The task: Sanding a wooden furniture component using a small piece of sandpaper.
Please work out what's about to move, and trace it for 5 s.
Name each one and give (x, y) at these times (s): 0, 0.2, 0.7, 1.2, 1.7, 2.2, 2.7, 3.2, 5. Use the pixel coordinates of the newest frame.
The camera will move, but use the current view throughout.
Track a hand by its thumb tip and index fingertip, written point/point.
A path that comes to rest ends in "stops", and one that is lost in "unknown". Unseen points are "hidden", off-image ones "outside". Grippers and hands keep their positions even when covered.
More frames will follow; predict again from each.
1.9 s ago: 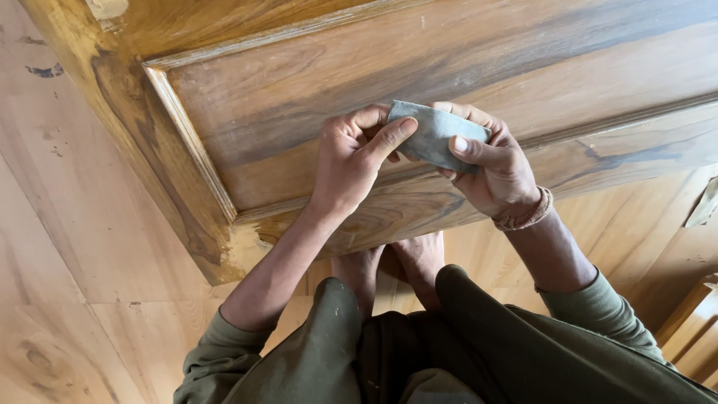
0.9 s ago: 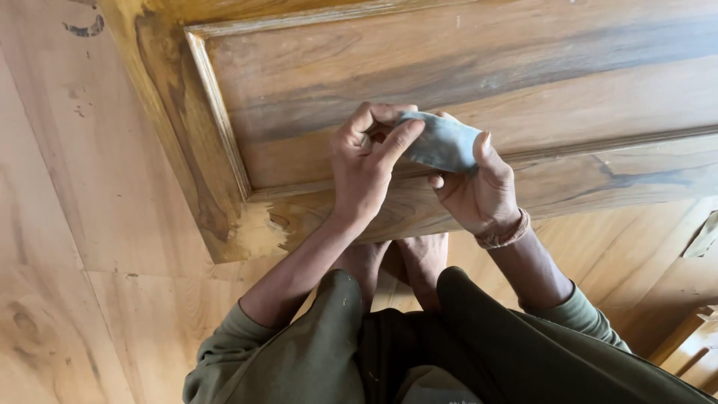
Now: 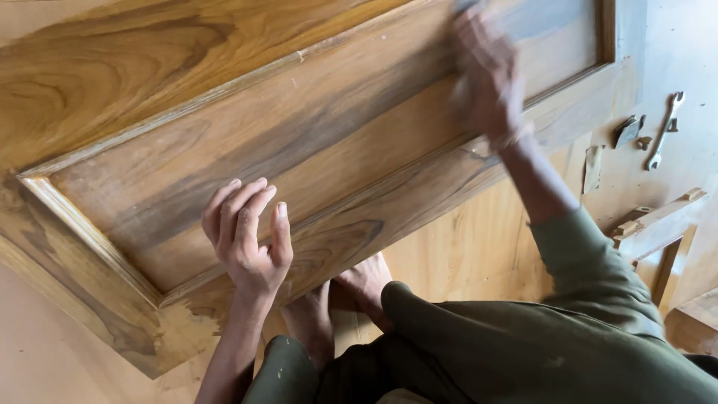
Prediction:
small grey sandpaper piece: (467, 11) (497, 22) (580, 50) (314, 68) (249, 97) (123, 222) (118, 292) (175, 282) (511, 131)
left hand: (278, 201)/(271, 187) (279, 200)/(271, 185) (284, 198)/(275, 184) (255, 205)/(239, 187) (126, 302)/(85, 297) (73, 321)/(33, 309) (49, 321)/(57, 283) (44, 326)/(81, 279) (190, 331)/(132, 332)
right hand: (474, 63)/(456, 41) (549, 43)/(543, 24) (576, 70)/(577, 49) (334, 110)/(311, 76) (266, 141)/(229, 124) (155, 217)/(126, 226) (171, 288)/(128, 297) (202, 293)/(170, 292) (330, 298)/(322, 278)

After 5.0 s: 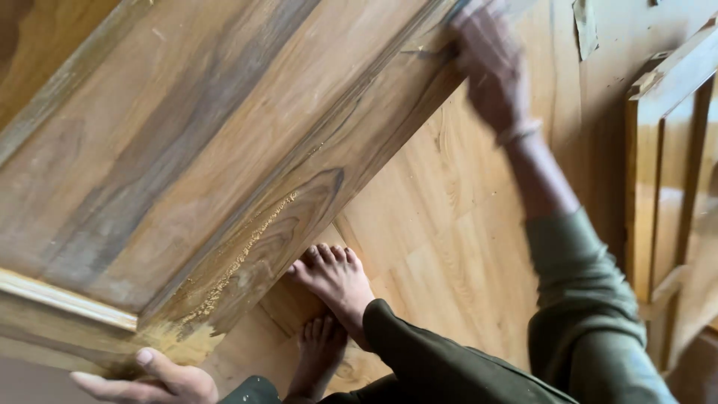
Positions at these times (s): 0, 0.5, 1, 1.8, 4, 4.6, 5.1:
small grey sandpaper piece: (459, 16) (268, 229) (205, 259) (327, 210) (313, 249) (311, 250) (312, 357)
left hand: (148, 356)/(83, 376) (154, 364)/(84, 379) (124, 360)/(59, 362) (118, 378)/(50, 364) unknown
right hand: (314, 276)/(298, 258) (304, 287)/(280, 252) (232, 319)/(213, 263) (317, 277)/(327, 202) (281, 291)/(310, 254) (278, 291)/(307, 251) (300, 373)/(296, 342)

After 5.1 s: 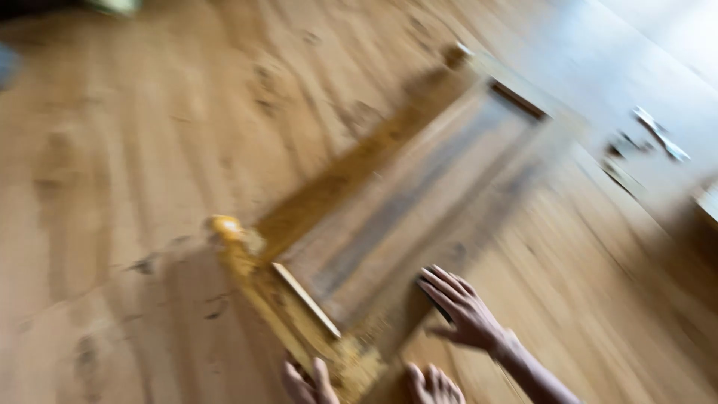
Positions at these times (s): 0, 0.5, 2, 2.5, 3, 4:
small grey sandpaper piece: (433, 294) (501, 387) hidden hidden hidden hidden
wooden furniture panel with knobs: (409, 202) (409, 202) (525, 90) (512, 103) (468, 130) (443, 125)
left hand: (317, 354)/(286, 345) (396, 281)/(369, 253) (500, 201)/(489, 163) (513, 196)/(498, 157) (508, 200)/(491, 158) (481, 211)/(475, 169)
right hand: (428, 314)/(423, 276) (529, 403)/(505, 386) (585, 139)/(598, 88) (570, 110)/(550, 85) (576, 140)/(554, 116) (567, 143)/(543, 114)

